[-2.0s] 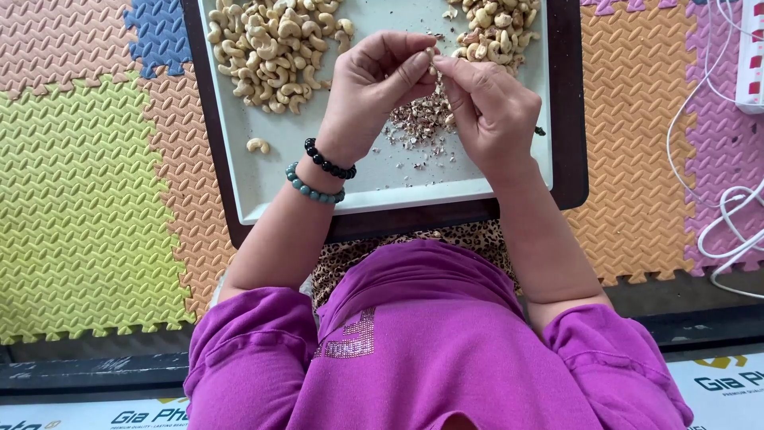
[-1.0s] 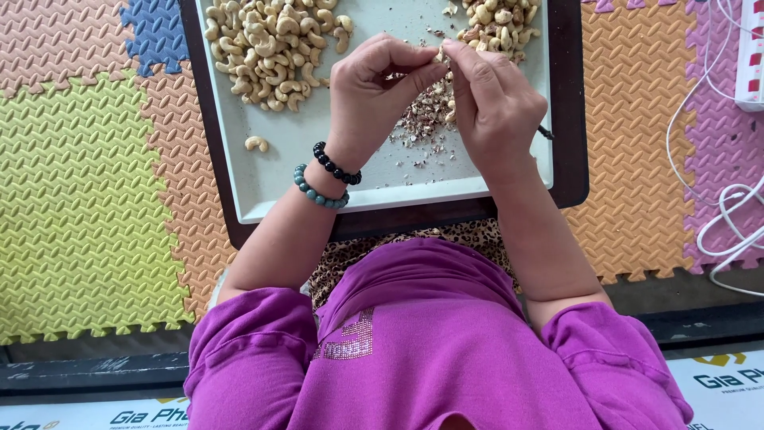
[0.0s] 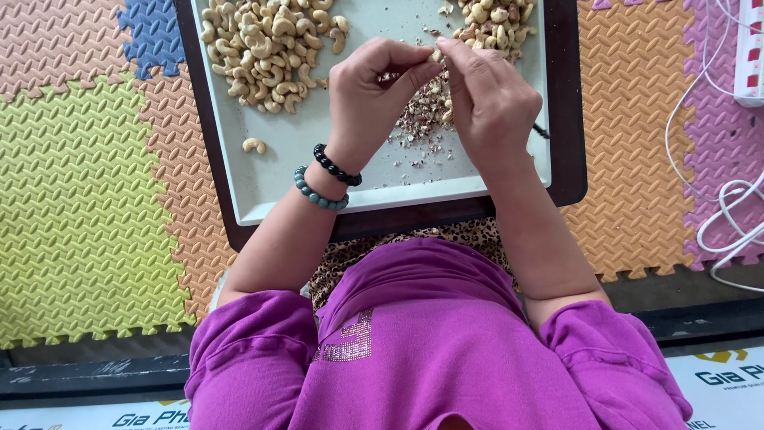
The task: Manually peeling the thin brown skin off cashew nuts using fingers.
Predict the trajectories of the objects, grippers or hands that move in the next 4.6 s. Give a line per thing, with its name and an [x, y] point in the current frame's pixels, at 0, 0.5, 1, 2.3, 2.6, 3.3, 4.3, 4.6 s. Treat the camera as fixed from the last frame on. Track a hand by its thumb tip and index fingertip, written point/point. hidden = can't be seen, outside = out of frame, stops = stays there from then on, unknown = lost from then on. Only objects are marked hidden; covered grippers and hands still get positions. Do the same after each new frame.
small black-handled peeling knife: [492, 94] [481, 89] [481, 92] [469, 89] [478, 95] [479, 96] [470, 94] [477, 96]
left hand: [435, 69]/[427, 58] [411, 57]/[417, 54] [410, 54]/[417, 64] [418, 58]/[418, 62] [418, 58]/[416, 64] stops
right hand: [443, 57]/[446, 36] [448, 67]/[454, 40] [449, 66]/[450, 43] [437, 72]/[437, 50] [437, 64]/[435, 50] [439, 66]/[435, 50] [437, 72]/[436, 46] [441, 64]/[437, 48]

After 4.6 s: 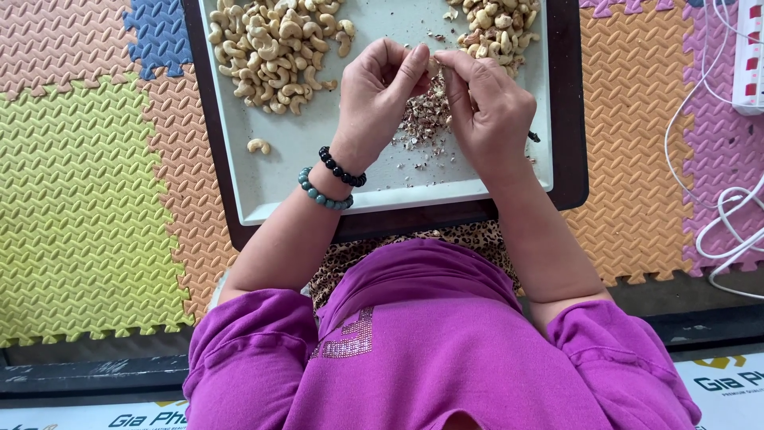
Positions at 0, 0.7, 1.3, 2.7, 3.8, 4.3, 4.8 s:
small black-handled peeling knife: [480, 99] [478, 94] [506, 81] [499, 94] [478, 103] stops
cashew nut: hidden hidden hidden [443, 43] [430, 60] [423, 61] [426, 66]
left hand: [424, 59]/[419, 71] [424, 60]/[420, 73] [284, 12]/[275, 11] [431, 52]/[432, 40] [420, 64]/[427, 42] stops
right hand: [445, 67]/[442, 51] [447, 70]/[445, 55] [482, 53]/[484, 33] [462, 70]/[471, 45] [438, 87]/[441, 60] [436, 85]/[436, 59] [434, 86]/[435, 64]

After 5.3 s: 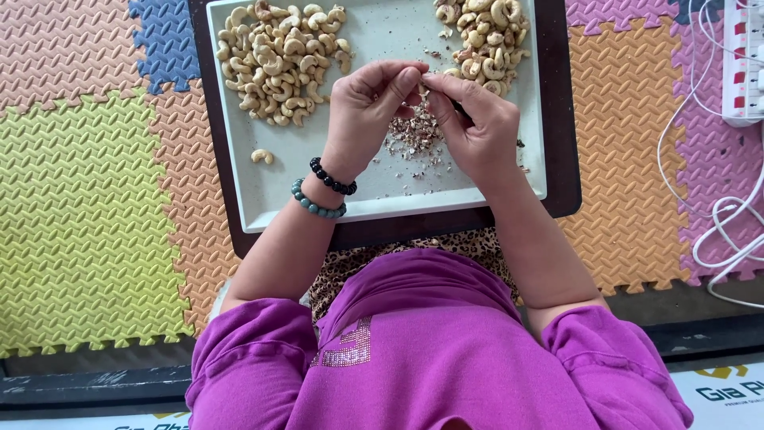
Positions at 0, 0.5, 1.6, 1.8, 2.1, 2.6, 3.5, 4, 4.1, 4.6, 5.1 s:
left hand: [413, 78]/[422, 70] [427, 95]/[432, 62] [423, 96]/[431, 61] [422, 94]/[426, 58] [421, 92]/[420, 53] [424, 96]/[425, 59] [429, 100]/[433, 61] [427, 103]/[437, 69] [426, 102]/[437, 68] [425, 98]/[436, 68] [410, 78]/[429, 83]
right hand: [431, 97]/[430, 78] [433, 91]/[433, 73] [439, 89]/[438, 68] [432, 99]/[434, 71] [430, 99]/[436, 68] [434, 92]/[433, 75] [438, 86]/[438, 70] [434, 90]/[433, 74] [438, 88]/[435, 74] [435, 86]/[433, 73] [438, 89]/[443, 61]

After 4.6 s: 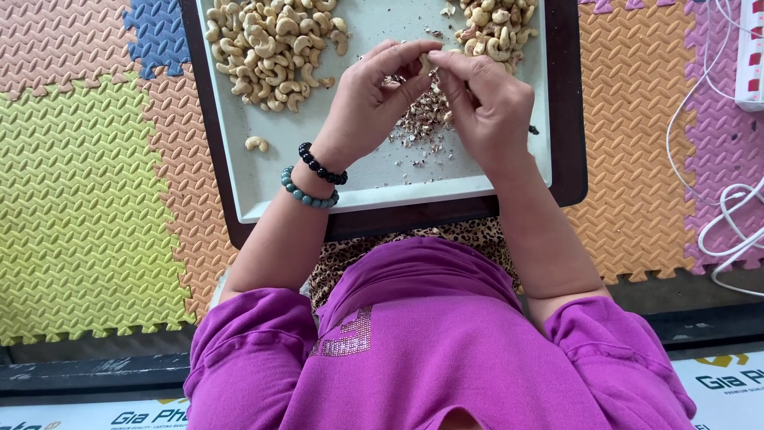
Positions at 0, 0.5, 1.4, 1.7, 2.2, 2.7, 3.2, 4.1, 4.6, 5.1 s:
small black-handled peeling knife: [474, 93] [482, 89] [547, 37] [532, 40] [489, 84] [475, 92] stops
cashew nut: hidden hidden hidden hidden [419, 36] [425, 58] [426, 67] [425, 70] [424, 66] [426, 62]
left hand: [428, 81]/[440, 49] [412, 60]/[432, 65] [423, 54]/[435, 56] [437, 54]/[438, 62] [417, 47]/[428, 22] [420, 70]/[427, 48] [424, 87]/[425, 53] [422, 84]/[425, 53] [419, 81]/[423, 48] [419, 81]/[425, 47]
right hand: [438, 69]/[436, 54] [442, 71]/[447, 41] [540, 38]/[547, 12] [519, 42]/[527, 16] [452, 67]/[454, 47] [438, 79]/[442, 45] [430, 87]/[436, 50] [438, 75]/[435, 53] stops

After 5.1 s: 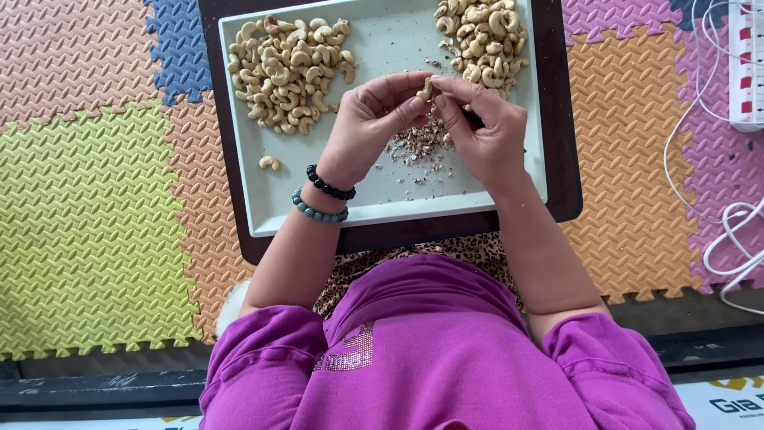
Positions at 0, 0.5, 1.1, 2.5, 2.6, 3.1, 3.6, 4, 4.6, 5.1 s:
cashew nut: [425, 90] [425, 91] [413, 88] [415, 89] [415, 88] [417, 86] [418, 88] [411, 87] [391, 167] [421, 93]
left hand: [419, 107]/[425, 75] [420, 105]/[427, 80] [412, 96]/[408, 56] [420, 102]/[416, 76] [418, 102]/[414, 79] [416, 98]/[419, 73] [423, 107]/[423, 67] [412, 96]/[419, 70] [390, 129]/[383, 130] [417, 98]/[425, 85]

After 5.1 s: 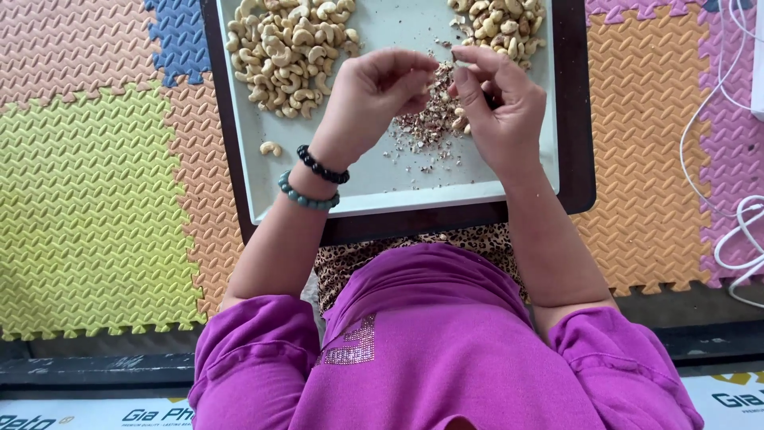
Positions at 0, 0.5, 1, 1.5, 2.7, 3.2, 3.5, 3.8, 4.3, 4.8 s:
small black-handled peeling knife: [489, 96] [479, 105] [471, 100] [477, 107] [480, 100] [477, 98] [491, 98] [476, 102] [479, 100] [535, 73]
left hand: [424, 79]/[433, 65] [427, 87]/[431, 51] [428, 90]/[432, 64] [431, 96]/[430, 63] [418, 77]/[425, 54] [420, 79]/[428, 60] [419, 77]/[427, 66] [419, 76]/[426, 65] [410, 59]/[420, 77] [354, 25]/outside
right hand: [452, 76]/[456, 54] [438, 90]/[445, 57] [442, 85]/[446, 60] [437, 97]/[441, 62] [446, 79]/[450, 52] [438, 83]/[447, 51] [443, 73]/[441, 52] [438, 85]/[442, 52] [442, 82]/[437, 58] [511, 46]/[515, 26]

